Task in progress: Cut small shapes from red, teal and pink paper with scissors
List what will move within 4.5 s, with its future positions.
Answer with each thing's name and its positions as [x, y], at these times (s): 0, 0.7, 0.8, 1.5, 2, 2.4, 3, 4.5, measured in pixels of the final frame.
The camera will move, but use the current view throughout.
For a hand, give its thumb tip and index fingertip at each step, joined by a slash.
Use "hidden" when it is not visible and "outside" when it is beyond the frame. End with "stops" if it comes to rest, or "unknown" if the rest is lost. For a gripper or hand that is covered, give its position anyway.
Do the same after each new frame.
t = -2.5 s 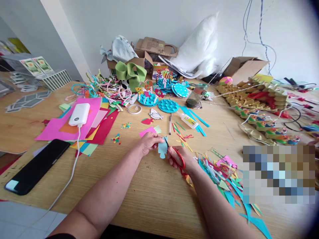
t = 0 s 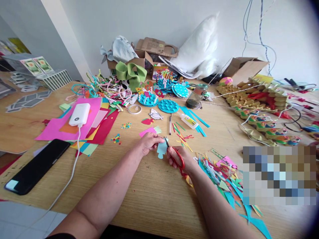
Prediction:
light teal paper fish shape: [162, 148] [161, 149] [160, 149] [161, 147] [160, 146] [160, 136] [158, 132] [160, 132]
left hand: [166, 141]/[164, 142] [166, 141]/[164, 142] [165, 141]/[164, 141] [165, 141]/[163, 139] [165, 141]/[163, 139] [163, 138]/[161, 134] stops

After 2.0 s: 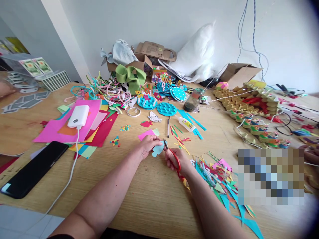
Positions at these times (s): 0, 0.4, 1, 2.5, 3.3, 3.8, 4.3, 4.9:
light teal paper fish shape: [158, 149] [159, 139] [157, 135] [158, 135] [158, 135] [158, 137] [161, 140] [160, 148]
left hand: [164, 144]/[161, 142] [161, 141]/[159, 137] [164, 141]/[162, 139] [165, 141]/[161, 138] [165, 141]/[161, 138] [161, 134]/[156, 130] [161, 139]/[159, 134] [165, 144]/[162, 142]
right hand: [162, 150]/[166, 161] [164, 148]/[167, 159] [163, 148]/[165, 160] [163, 149]/[164, 161] [162, 150]/[165, 160] [162, 151]/[165, 161] [169, 145]/[167, 158] [168, 147]/[167, 160]

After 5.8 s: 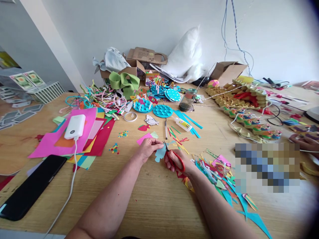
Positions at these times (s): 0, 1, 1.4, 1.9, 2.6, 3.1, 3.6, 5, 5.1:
red-handled scissors: [171, 156] [171, 156] [171, 156] [171, 157] [171, 156] [171, 156] [171, 156] [206, 160] [212, 166]
light teal paper fish shape: [160, 153] [162, 153] [162, 152] [161, 153] [162, 153] [162, 153] [162, 153] [153, 141] [154, 143]
left hand: [165, 146]/[163, 146] [165, 145]/[163, 146] [165, 144]/[162, 145] [165, 146]/[163, 146] [165, 146]/[163, 147] [165, 146]/[163, 146] [165, 146]/[163, 146] [151, 135]/[149, 135] [154, 136]/[151, 136]
right hand: [167, 151]/[166, 163] [168, 151]/[167, 163] [167, 151]/[167, 163] [168, 151]/[167, 164] [166, 151]/[167, 164] [166, 152]/[168, 164] [165, 152]/[168, 164] [199, 162]/[203, 164] [206, 167]/[212, 172]

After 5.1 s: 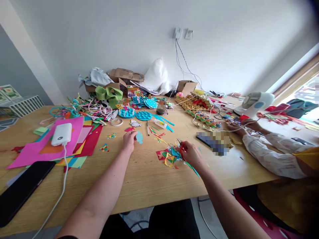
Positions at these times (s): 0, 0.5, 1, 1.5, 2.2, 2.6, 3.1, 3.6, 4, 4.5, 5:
red-handled scissors: [181, 146] [162, 143] [154, 139] [155, 143] [157, 142] [158, 141] [158, 142] [160, 143] [156, 145] [153, 147] [153, 147]
light teal paper fish shape: [140, 137] [152, 141] [147, 143] [146, 135] [146, 139] [146, 140] [148, 139] [130, 125] [131, 129] stops
left hand: [139, 131]/[137, 133] [151, 133]/[148, 134] [145, 141]/[142, 144] [144, 143]/[143, 144] [142, 141]/[142, 144] [142, 141]/[142, 143] [144, 145]/[143, 148] [126, 135]/[125, 138] [125, 137]/[124, 139] [126, 131]/[125, 131] [130, 140]/[128, 138]
right hand: [178, 148]/[182, 151] [154, 143]/[159, 141] [146, 141]/[151, 140] [148, 143]/[151, 143] [150, 141]/[153, 141] [151, 139]/[154, 140] [154, 139]/[156, 141] [154, 140]/[156, 141] [152, 142]/[154, 144] stops

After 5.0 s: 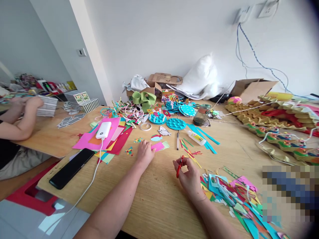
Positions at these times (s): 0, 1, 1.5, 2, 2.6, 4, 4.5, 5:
red-handled scissors: [179, 167] [182, 164] [186, 161] [185, 162] [186, 162] [178, 168] stops
small pink paper piece: [158, 147] [160, 144] [171, 152] [170, 154] [164, 148] [168, 147] stops
left hand: [154, 149]/[152, 146] [157, 146]/[154, 145] [172, 159]/[168, 156] [173, 160]/[173, 160] [168, 151]/[166, 152] [174, 153]/[171, 155] stops
right hand: [175, 161]/[179, 165] [175, 159]/[178, 161] [177, 158]/[181, 158] [175, 158]/[180, 158] [179, 156]/[178, 164] [170, 160]/[171, 172] stops

